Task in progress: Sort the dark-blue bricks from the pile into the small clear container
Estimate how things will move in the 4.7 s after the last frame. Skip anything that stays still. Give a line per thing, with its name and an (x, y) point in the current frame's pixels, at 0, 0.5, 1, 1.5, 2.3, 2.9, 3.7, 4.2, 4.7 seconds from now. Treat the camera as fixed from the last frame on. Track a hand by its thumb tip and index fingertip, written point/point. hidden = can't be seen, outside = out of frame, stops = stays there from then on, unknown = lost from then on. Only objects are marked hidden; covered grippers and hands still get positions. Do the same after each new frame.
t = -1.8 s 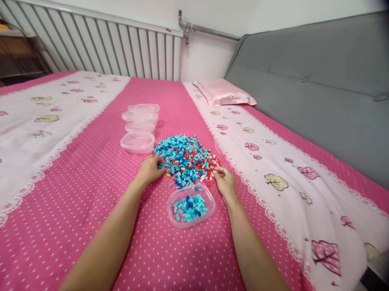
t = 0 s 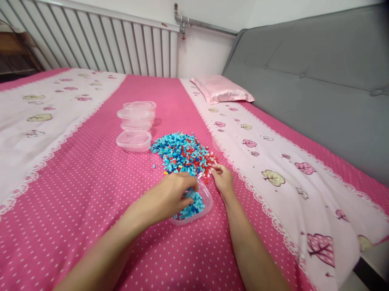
left hand: (189, 197)/(197, 195) (191, 195)/(196, 187) (164, 187)/(171, 191) (176, 176)/(184, 164) (168, 163)/(172, 160) (178, 174)/(181, 173) (174, 177)/(179, 177) (174, 179)/(178, 179) (169, 175)/(173, 175)

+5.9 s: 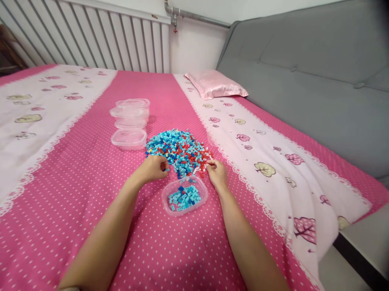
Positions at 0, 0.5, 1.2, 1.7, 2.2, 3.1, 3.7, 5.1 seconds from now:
small clear container with blue bricks: (185, 195) (187, 195) (204, 189) (208, 185) (208, 187) (211, 188) (212, 188) (206, 188)
left hand: (164, 172)/(165, 172) (186, 197)/(196, 192) (202, 191)/(194, 186) (182, 175)/(187, 173) (197, 181)/(195, 183) (170, 189)/(170, 178) (173, 177)/(173, 176) (189, 182)/(193, 175)
right hand: (208, 164)/(207, 163) (208, 165)/(207, 163) (211, 162)/(212, 161) (224, 171)/(223, 169) (225, 183)/(223, 182) (223, 188)/(221, 184) (222, 188)/(221, 185) (219, 194)/(216, 185)

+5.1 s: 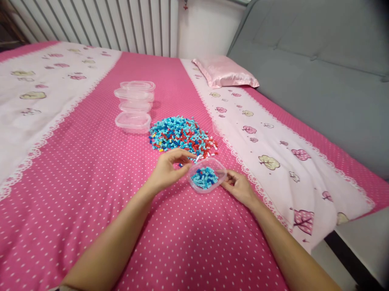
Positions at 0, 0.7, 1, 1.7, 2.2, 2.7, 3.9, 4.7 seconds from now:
left hand: (191, 165)/(195, 159) (168, 162)/(172, 153) (169, 160)/(170, 149) (168, 159)/(169, 157) (173, 160)/(173, 154) (167, 160)/(169, 159) (201, 170)/(204, 159) (175, 162)/(184, 160)

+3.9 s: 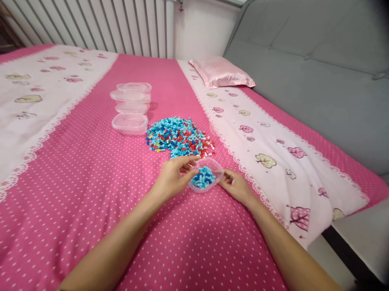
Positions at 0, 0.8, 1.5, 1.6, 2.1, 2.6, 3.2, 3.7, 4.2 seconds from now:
left hand: (198, 170)/(201, 159) (172, 162)/(181, 160) (174, 163)/(178, 158) (175, 163)/(178, 157) (157, 155)/(160, 153) (165, 160)/(166, 156) (166, 160)/(167, 155) (199, 173)/(202, 168) (190, 178)/(197, 168)

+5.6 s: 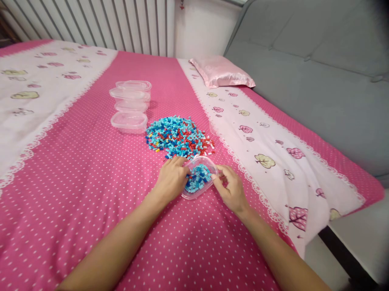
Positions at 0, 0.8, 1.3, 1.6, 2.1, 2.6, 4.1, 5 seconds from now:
small bunch of dark-blue bricks: hidden (175, 162) (175, 162) (175, 162) (175, 161) (173, 163) (172, 165) (187, 176)
left hand: (187, 175)/(191, 176) (159, 152)/(162, 150) (166, 159)/(166, 154) (169, 160)/(170, 156) (173, 161)/(175, 158) (176, 164)/(177, 163) (172, 167)/(175, 166) (197, 173)/(201, 163)
right hand: (213, 175)/(212, 168) (221, 170)/(214, 170) (222, 170)/(217, 170) (221, 171)/(217, 170) (221, 171)/(216, 170) (221, 171)/(216, 171) (220, 172)/(215, 173) (220, 172)/(215, 175)

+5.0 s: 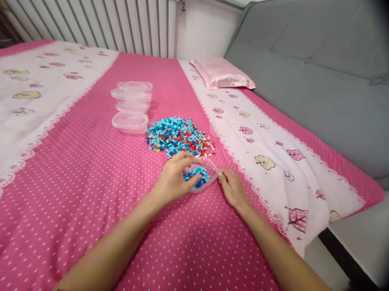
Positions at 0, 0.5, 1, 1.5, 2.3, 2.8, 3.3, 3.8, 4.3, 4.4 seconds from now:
handful of dark-blue bricks: hidden (148, 142) (148, 144) (145, 145) (145, 145) (148, 145) (152, 145) (155, 148) (164, 153) (162, 152)
left hand: (198, 173)/(202, 164) (145, 144)/(147, 137) (149, 146)/(152, 141) (146, 146)/(146, 145) (148, 138)/(150, 137) (162, 151)/(162, 148) (163, 144)/(163, 144) (156, 137)/(161, 141) (170, 156)/(168, 152) (166, 155)/(165, 152)

